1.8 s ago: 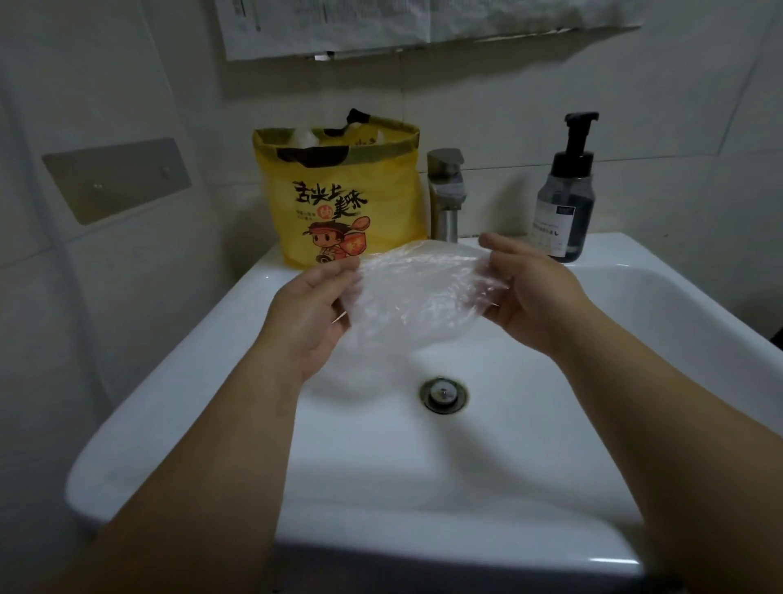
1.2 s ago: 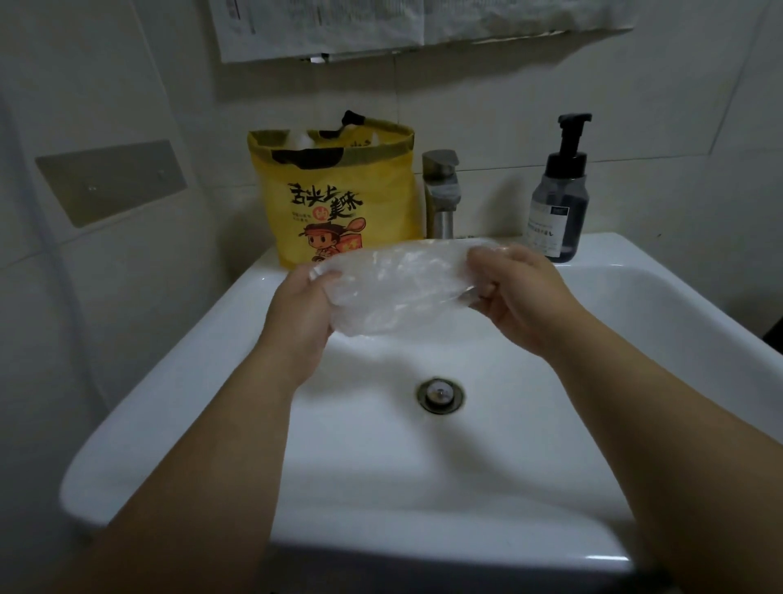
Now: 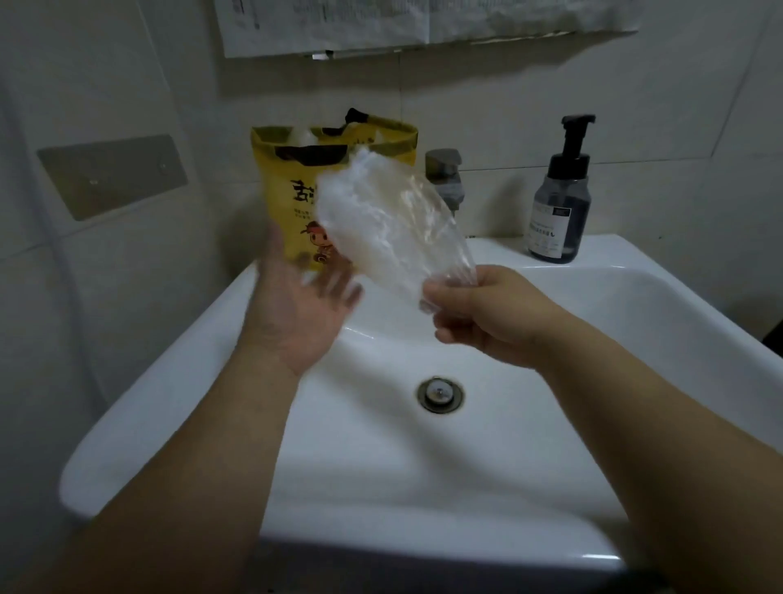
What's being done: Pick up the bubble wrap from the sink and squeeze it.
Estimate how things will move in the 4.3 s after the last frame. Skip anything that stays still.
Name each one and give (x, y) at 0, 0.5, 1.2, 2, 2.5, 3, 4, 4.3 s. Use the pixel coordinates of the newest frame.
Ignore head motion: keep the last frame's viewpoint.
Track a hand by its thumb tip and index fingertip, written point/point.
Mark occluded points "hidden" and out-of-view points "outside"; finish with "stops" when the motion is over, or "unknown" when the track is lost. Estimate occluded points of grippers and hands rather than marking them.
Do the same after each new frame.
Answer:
clear bubble wrap: (394, 227) (360, 279) (383, 303) (421, 326) (406, 307) (419, 304) stops
left hand: (283, 209)/(337, 234) (322, 238)/(338, 236) (365, 290)/(375, 280) (384, 368)/(432, 329) (382, 281)/(390, 275) (380, 305)/(400, 283) (406, 327)/(396, 312) (406, 316)/(405, 288)
right hand: (418, 293)/(416, 294) (401, 325)/(406, 332) (391, 339)/(371, 318) (410, 295)/(424, 294) (397, 294)/(401, 285) (442, 304)/(437, 290) (432, 328)/(424, 294) (434, 304)/(430, 269)

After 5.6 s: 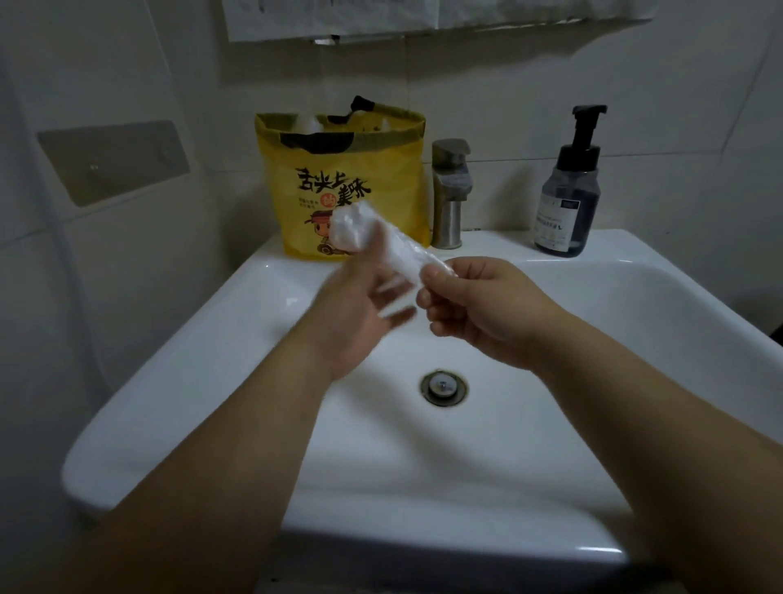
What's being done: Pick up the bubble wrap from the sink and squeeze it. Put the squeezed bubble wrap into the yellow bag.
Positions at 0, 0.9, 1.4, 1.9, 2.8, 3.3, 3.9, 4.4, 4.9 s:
clear bubble wrap: (391, 245) (421, 286) (425, 275) (429, 276) (376, 248) (386, 274) (348, 123) (330, 124) hidden
left hand: (395, 221)/(422, 248) (393, 277)/(402, 285) (386, 277)/(401, 262) (386, 273)/(403, 276) (416, 248)/(422, 254) (362, 221)/(372, 250) (307, 112)/(309, 112) (314, 146)/(326, 134) (285, 126)/(292, 117)
right hand: (415, 273)/(411, 292) (451, 286)/(439, 288) (466, 275)/(455, 270) (468, 275)/(462, 273) (424, 276)/(415, 282) (419, 288)/(414, 296) (385, 116)/(380, 121) (355, 104)/(344, 111) (365, 119)/(379, 83)

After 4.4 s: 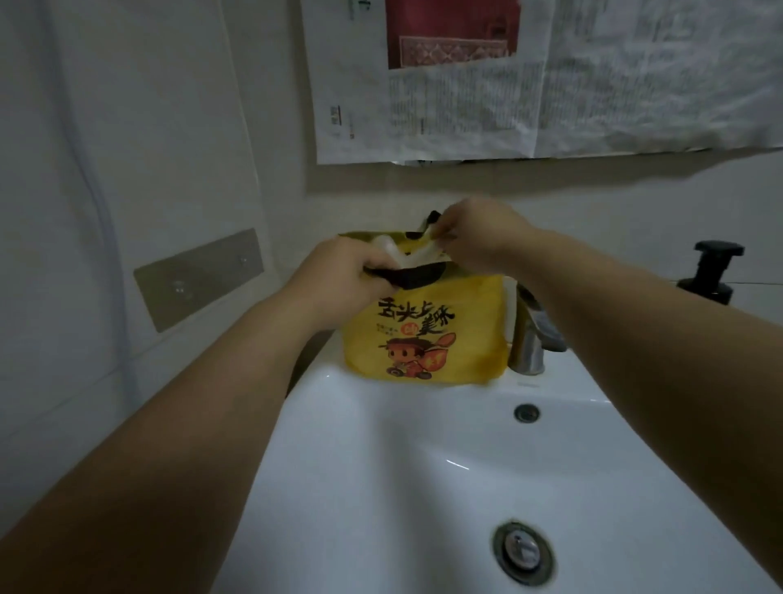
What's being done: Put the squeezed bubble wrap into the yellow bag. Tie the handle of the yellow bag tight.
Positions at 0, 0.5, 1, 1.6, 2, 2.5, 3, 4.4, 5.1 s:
yellow bag with black handles: (423, 314) (420, 317) (440, 462) outside outside outside outside outside outside
left hand: (397, 282)/(410, 270) (369, 261)/(378, 255) (402, 382)/(421, 381) (520, 491)/(495, 435) (566, 529)/(509, 392) (573, 503)/(593, 510) (557, 466)/(554, 475) (511, 447)/(509, 522) (524, 532)/(545, 498)
right hand: (441, 234)/(427, 235) (451, 249)/(465, 207) (463, 416)/(500, 433) (515, 487)/(505, 493) (496, 472)/(503, 491) (510, 451)/(530, 478) (534, 411)/(521, 435) (514, 468)/(508, 492) (512, 506)/(523, 460)

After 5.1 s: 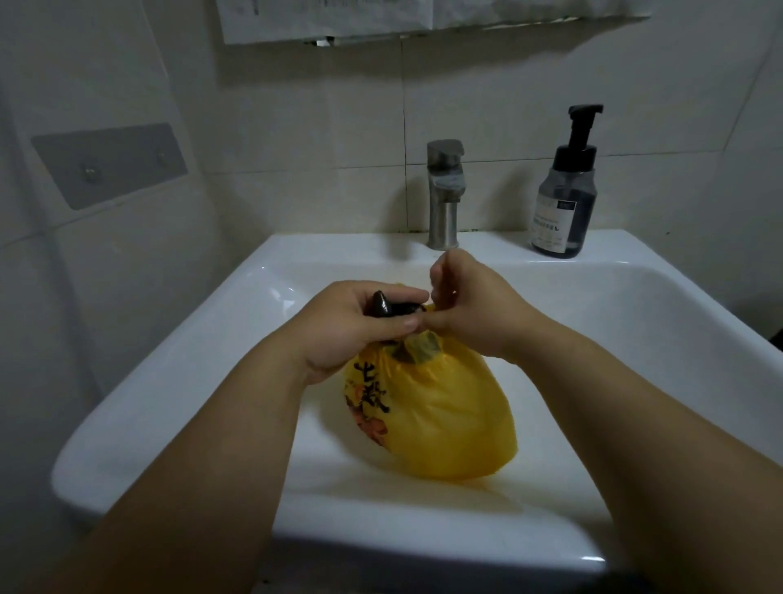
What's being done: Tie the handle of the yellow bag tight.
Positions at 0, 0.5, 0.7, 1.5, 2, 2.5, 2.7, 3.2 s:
yellow bag with black handles: (431, 400) (416, 396) (418, 399) (438, 373) (431, 359) (411, 384) (411, 361) (335, 242)
left hand: (413, 327)/(429, 299) (385, 305)/(399, 292) (391, 310)/(403, 293) (384, 306)/(378, 313) (357, 292)/(352, 301) (426, 365)/(355, 281) (384, 339)/(338, 281) (273, 209)/(278, 189)
right hand: (407, 314)/(416, 280) (412, 282)/(398, 300) (411, 294)/(399, 314) (479, 275)/(476, 297) (486, 262)/(481, 286) (450, 270)/(448, 297) (449, 260)/(440, 287) (375, 240)/(392, 209)

